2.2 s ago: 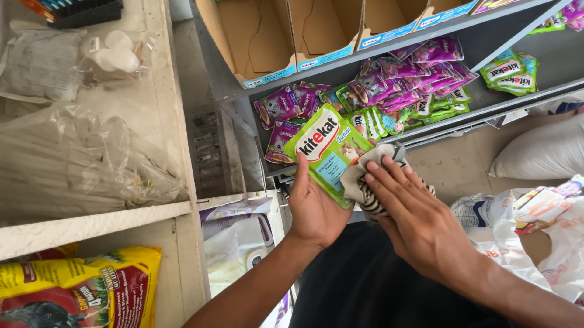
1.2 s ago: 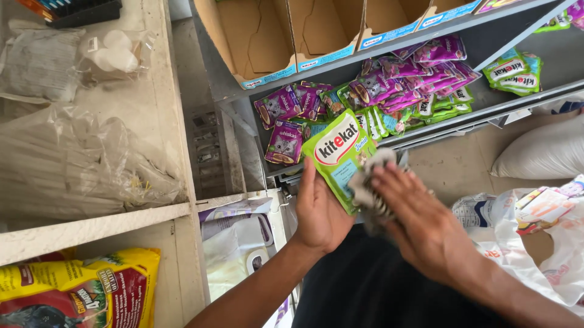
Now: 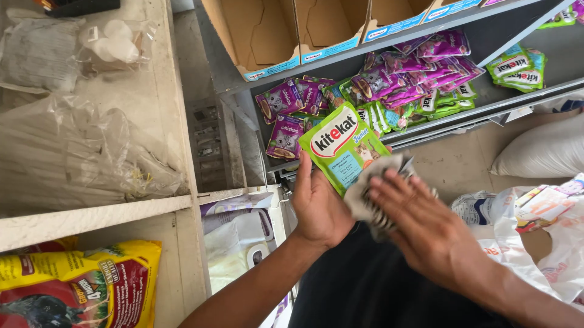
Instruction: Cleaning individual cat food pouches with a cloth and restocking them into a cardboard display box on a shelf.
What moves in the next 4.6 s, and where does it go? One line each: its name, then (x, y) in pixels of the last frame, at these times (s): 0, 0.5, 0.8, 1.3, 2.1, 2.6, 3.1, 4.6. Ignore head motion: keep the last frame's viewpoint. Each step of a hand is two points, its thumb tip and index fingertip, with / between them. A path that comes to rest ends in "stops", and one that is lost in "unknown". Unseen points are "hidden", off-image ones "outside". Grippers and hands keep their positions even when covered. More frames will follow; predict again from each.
green Kitekat Junior pouch: (345, 152) (360, 159) (367, 149) (363, 140) (352, 172) (362, 144) (344, 161) (357, 146)
striped cleaning cloth: (379, 193) (423, 178) (369, 190) (365, 185) (383, 177) (368, 191) (407, 200) (362, 186)
left hand: (302, 152)/(356, 131) (304, 154)/(369, 141) (309, 156)/(374, 151) (305, 159)/(371, 150) (304, 166)/(372, 145) (311, 162)/(367, 151) (304, 158)/(340, 136) (301, 166)/(358, 147)
right hand: (390, 233)/(374, 190) (426, 201)/(415, 158) (379, 219)/(364, 178) (372, 216)/(360, 174) (379, 200)/(376, 152) (367, 221)/(355, 181) (413, 178)/(398, 185) (365, 215)/(360, 167)

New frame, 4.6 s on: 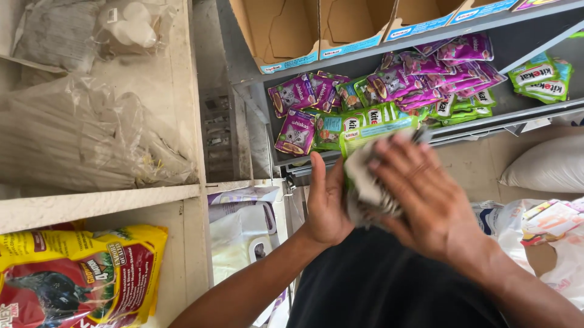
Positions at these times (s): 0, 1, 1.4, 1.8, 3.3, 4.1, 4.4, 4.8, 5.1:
green Kitekat Junior pouch: (372, 144) (356, 157) (384, 135) (365, 153) (353, 154) (375, 148) stops
striped cleaning cloth: (374, 184) (382, 181) (373, 189) (381, 196) (379, 182) (377, 207) (373, 205) (377, 193) (381, 205)
left hand: (313, 158)/(373, 144) (326, 164)/(388, 156) (324, 168)/(377, 153) (318, 164)/(380, 150) (318, 163)/(380, 149) (315, 165)/(378, 157) (315, 164)/(376, 156) (318, 162)/(378, 149) (318, 163)/(382, 153)
right hand: (374, 213)/(374, 165) (374, 203)/(381, 147) (362, 218)/(365, 163) (375, 213)/(380, 156) (377, 201)/(381, 145) (371, 232)/(363, 178) (369, 228)/(364, 174) (374, 213)/(377, 158) (377, 218)/(378, 163)

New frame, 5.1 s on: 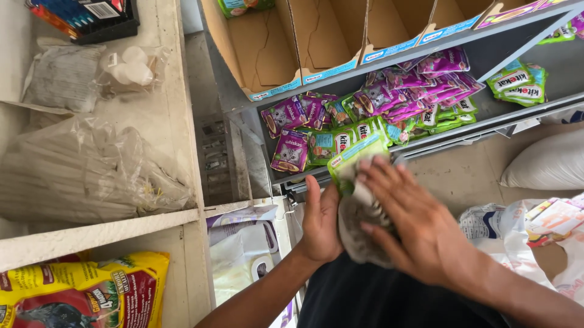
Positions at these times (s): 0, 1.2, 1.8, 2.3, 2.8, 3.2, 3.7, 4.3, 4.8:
green Kitekat Junior pouch: (354, 159) (352, 161) (346, 148) (338, 150) (338, 151) (338, 146) (336, 152) (337, 158) (357, 147)
striped cleaning cloth: (367, 214) (361, 222) (355, 202) (359, 194) (355, 202) (353, 195) (360, 209) (368, 217) (352, 199)
left hand: (306, 179)/(366, 164) (298, 174)/(361, 161) (288, 163)/(350, 146) (293, 164)/(352, 151) (299, 162)/(344, 141) (304, 164)/(348, 148) (310, 160)/(347, 143) (300, 160)/(339, 140) (311, 171)/(363, 164)
right hand: (365, 227)/(359, 175) (365, 248)/(350, 194) (355, 237)/(339, 193) (360, 221)/(353, 174) (364, 230)/(349, 183) (356, 226)/(342, 180) (368, 236)/(353, 190) (378, 244)/(360, 201) (357, 221)/(342, 178)

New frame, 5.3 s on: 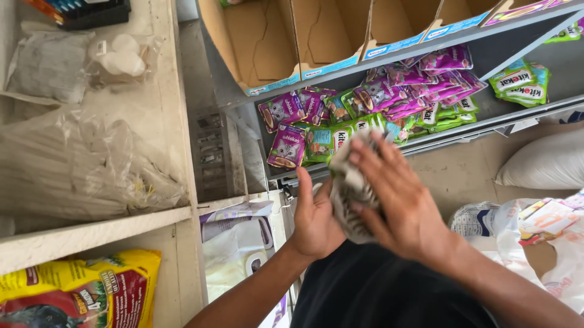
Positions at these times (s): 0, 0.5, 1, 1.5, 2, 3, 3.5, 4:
green Kitekat Junior pouch: (353, 145) (351, 142) (414, 153) (439, 153) outside outside outside outside
striped cleaning cloth: (354, 190) (365, 194) (450, 189) (474, 169) (417, 97) (355, 84) stops
left hand: (298, 172)/(362, 159) (296, 163)/(358, 143) (400, 201)/(395, 149) (448, 162)/(445, 112) outside outside outside outside
right hand: (351, 209)/(349, 161) (349, 223)/(366, 147) (436, 188)/(431, 180) (450, 179)/(446, 155) (410, 99)/(411, 55) (349, 95)/(347, 44) (347, 94)/(347, 40) (345, 92)/(347, 41)

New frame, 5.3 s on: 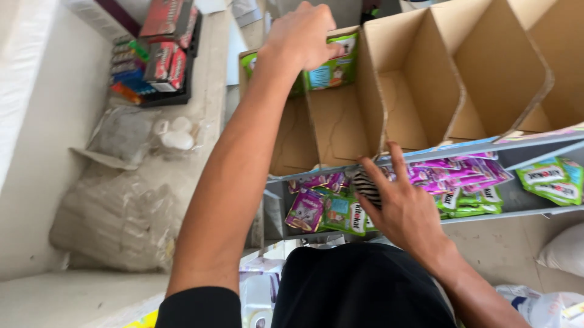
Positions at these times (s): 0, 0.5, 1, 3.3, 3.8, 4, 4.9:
striped cleaning cloth: (367, 186) (372, 186) (442, 218) outside (363, 319) (368, 305) (359, 309)
green Kitekat Junior pouch: (345, 214) (345, 214) (345, 214) (356, 283) (366, 270) (350, 284) (342, 275)
left hand: (339, 55)/(326, 34) (314, 36)/(306, 41) (298, 149)/(295, 154) (323, 288)/(353, 274) (312, 277)/(364, 281) (315, 279)/(370, 276) (313, 275)/(367, 273)
right hand: (360, 193)/(365, 157) (365, 192)/(370, 157) (443, 212)/(446, 213) outside outside/(348, 304) outside/(361, 285) (349, 327)/(359, 282)

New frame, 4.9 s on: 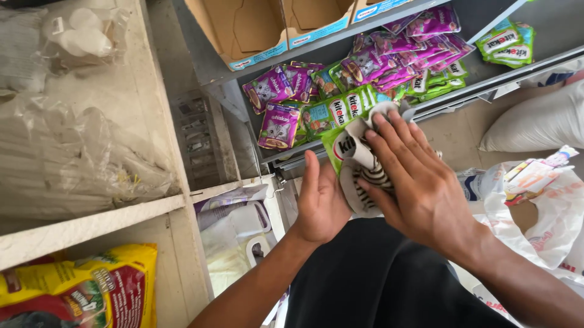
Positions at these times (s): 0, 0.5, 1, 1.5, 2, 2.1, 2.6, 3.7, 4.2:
striped cleaning cloth: (370, 167) (370, 186) (362, 178) (365, 163) (345, 183) (342, 172) (358, 172) (347, 166) (369, 164)
green Kitekat Junior pouch: (339, 149) (366, 136) (354, 131) (341, 137) (346, 129) (341, 123) (349, 127) (318, 128) hidden
left hand: (309, 152)/(369, 134) (317, 153)/(370, 143) (299, 145)/(364, 134) (304, 149)/(366, 138) (285, 151)/(349, 139) (282, 152)/(345, 140) (291, 149)/(356, 137) (297, 149)/(344, 129) (307, 145)/(352, 132)
right hand: (359, 189)/(367, 137) (362, 215)/(356, 164) (358, 206)/(355, 156) (355, 197)/(354, 143) (336, 219)/(327, 168) (342, 204)/(334, 155) (352, 200)/(348, 153) (341, 196)/(335, 135) (441, 298)/(362, 294)

